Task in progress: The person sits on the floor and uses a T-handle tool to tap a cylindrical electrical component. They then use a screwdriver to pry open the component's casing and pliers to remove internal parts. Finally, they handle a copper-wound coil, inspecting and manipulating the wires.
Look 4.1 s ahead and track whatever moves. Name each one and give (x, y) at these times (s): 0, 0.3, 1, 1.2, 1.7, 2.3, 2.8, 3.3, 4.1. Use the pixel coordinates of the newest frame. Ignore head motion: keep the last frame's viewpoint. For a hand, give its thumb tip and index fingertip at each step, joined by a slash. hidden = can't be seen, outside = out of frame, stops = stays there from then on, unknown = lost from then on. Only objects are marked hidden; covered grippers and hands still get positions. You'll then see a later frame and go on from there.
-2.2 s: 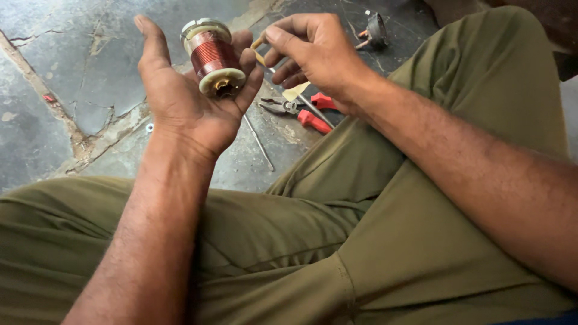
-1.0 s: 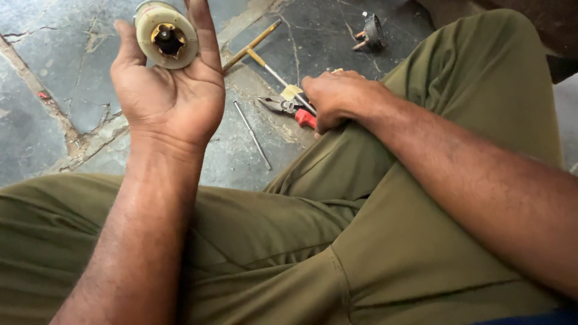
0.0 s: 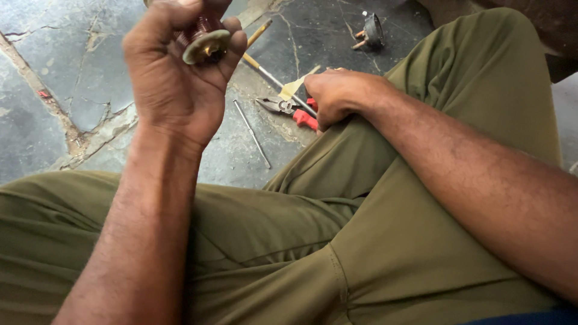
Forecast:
copper-wound coil with metal end plate: (202, 34) (218, 39) (256, 72) (256, 71) (263, 67) (261, 66) (258, 82) (204, 116) (242, 138)
left hand: (188, 6)/outside (244, 58)/(200, 3) (266, 92)/outside (269, 90)/(228, 1) (269, 96)/outside (280, 91)/(240, 4) (267, 112)/(257, 66) (229, 142)/(203, 127) (264, 154)/(246, 158)
right hand: (324, 133)/(319, 105) (274, 52)/(274, 33) (268, 96)/(246, 47) (263, 95)/(259, 47) (272, 86)/(263, 50) (265, 95)/(266, 46) (278, 93)/(261, 32) (267, 102)/(261, 82) (349, 98)/(363, 85)

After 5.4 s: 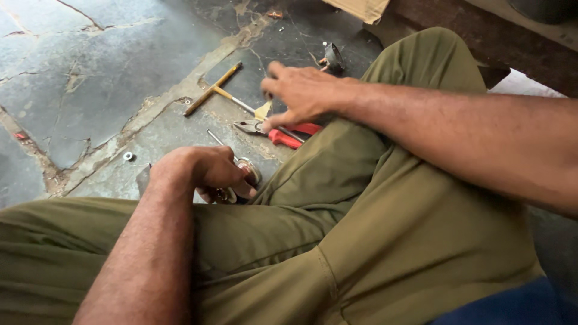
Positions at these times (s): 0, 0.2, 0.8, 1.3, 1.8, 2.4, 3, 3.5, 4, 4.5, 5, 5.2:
copper-wound coil with metal end plate: (239, 177) (237, 178) (211, 164) (214, 158) (214, 158) (214, 159) (228, 148) stops
thin steel screwdriver rod: (221, 144) (221, 144) (221, 144) (221, 144) (267, 149) (260, 131) (247, 96) (224, 116) (199, 136) (211, 118) (224, 119) (222, 122)
red-handled pliers: (278, 133) (268, 134) (254, 99) (304, 98) stops
T-handle wrench with yellow handle: (244, 106) (244, 106) (246, 86) (199, 102) stops
left hand: (252, 196)/(253, 188) (254, 196)/(249, 189) (222, 177)/(202, 181) (221, 165)/(203, 164) (219, 168)/(202, 157) (219, 171)/(205, 147) (233, 169)/(221, 151) (231, 174)/(222, 147) (229, 169)/(221, 143) (226, 167)/(222, 142) (225, 160)/(221, 144) (226, 153)/(220, 140)
right hand: (269, 130)/(273, 95) (282, 163)/(255, 127) (278, 134)/(264, 105) (247, 128)/(243, 109) (258, 132)/(248, 114) (257, 138)/(252, 116) (209, 72)/(223, 80) (204, 97)/(213, 93) (197, 110)/(213, 103) (205, 97)/(213, 100) (213, 97)/(220, 101) (209, 103)/(212, 95)

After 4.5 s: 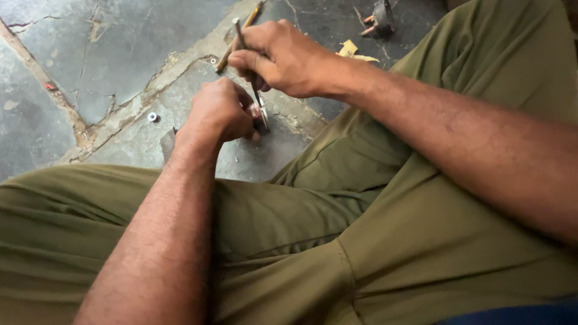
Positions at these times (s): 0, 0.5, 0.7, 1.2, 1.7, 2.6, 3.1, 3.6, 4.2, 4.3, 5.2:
thin steel screwdriver rod: (250, 70) (258, 68) (254, 72) (241, 70) (244, 73) (243, 75) (241, 75) (244, 80) (245, 80) (244, 83) (239, 80)
red-handled pliers: (344, 63) (344, 63) (344, 63) (344, 63) (306, 81) (298, 94) (318, 75) (326, 69) (338, 61) (335, 36) (261, 56)
T-handle wrench with yellow handle: (226, 58) (226, 58) (226, 58) (226, 58) (226, 58) (226, 58) (278, 60) (290, 80) stops
left hand: (250, 136)/(247, 110) (250, 130)/(246, 113) (251, 122)/(245, 108) (257, 95)/(255, 90) (259, 86)/(256, 91) (255, 89)/(255, 89) (254, 90)/(255, 89) (256, 93)/(257, 95) (256, 96)/(257, 96) (256, 96)/(258, 96) (252, 93)/(252, 89)
right hand: (234, 58)/(242, 63) (242, 59)/(249, 64) (238, 65)/(241, 57) (238, 79)/(242, 65) (310, 110)/(293, 62) (298, 105)/(303, 80) (288, 48)/(295, 44) unknown

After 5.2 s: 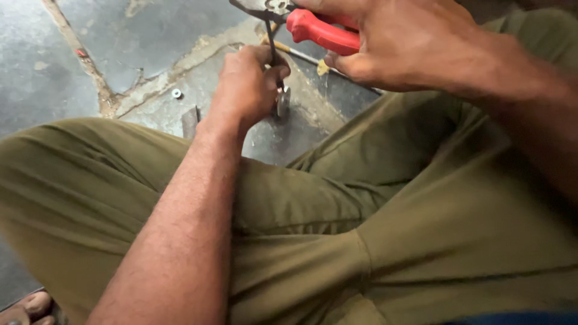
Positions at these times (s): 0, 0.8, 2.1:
thin steel screwdriver rod: (273, 51) (272, 51) (255, 54)
red-handled pliers: (307, 22) outside hidden
left hand: (281, 68)/(281, 65) (280, 69)/(279, 68) (272, 64)/(273, 74)
right hand: (337, 58)/(304, 18) (327, 35)/(313, 8) (314, 31)/(321, 12)

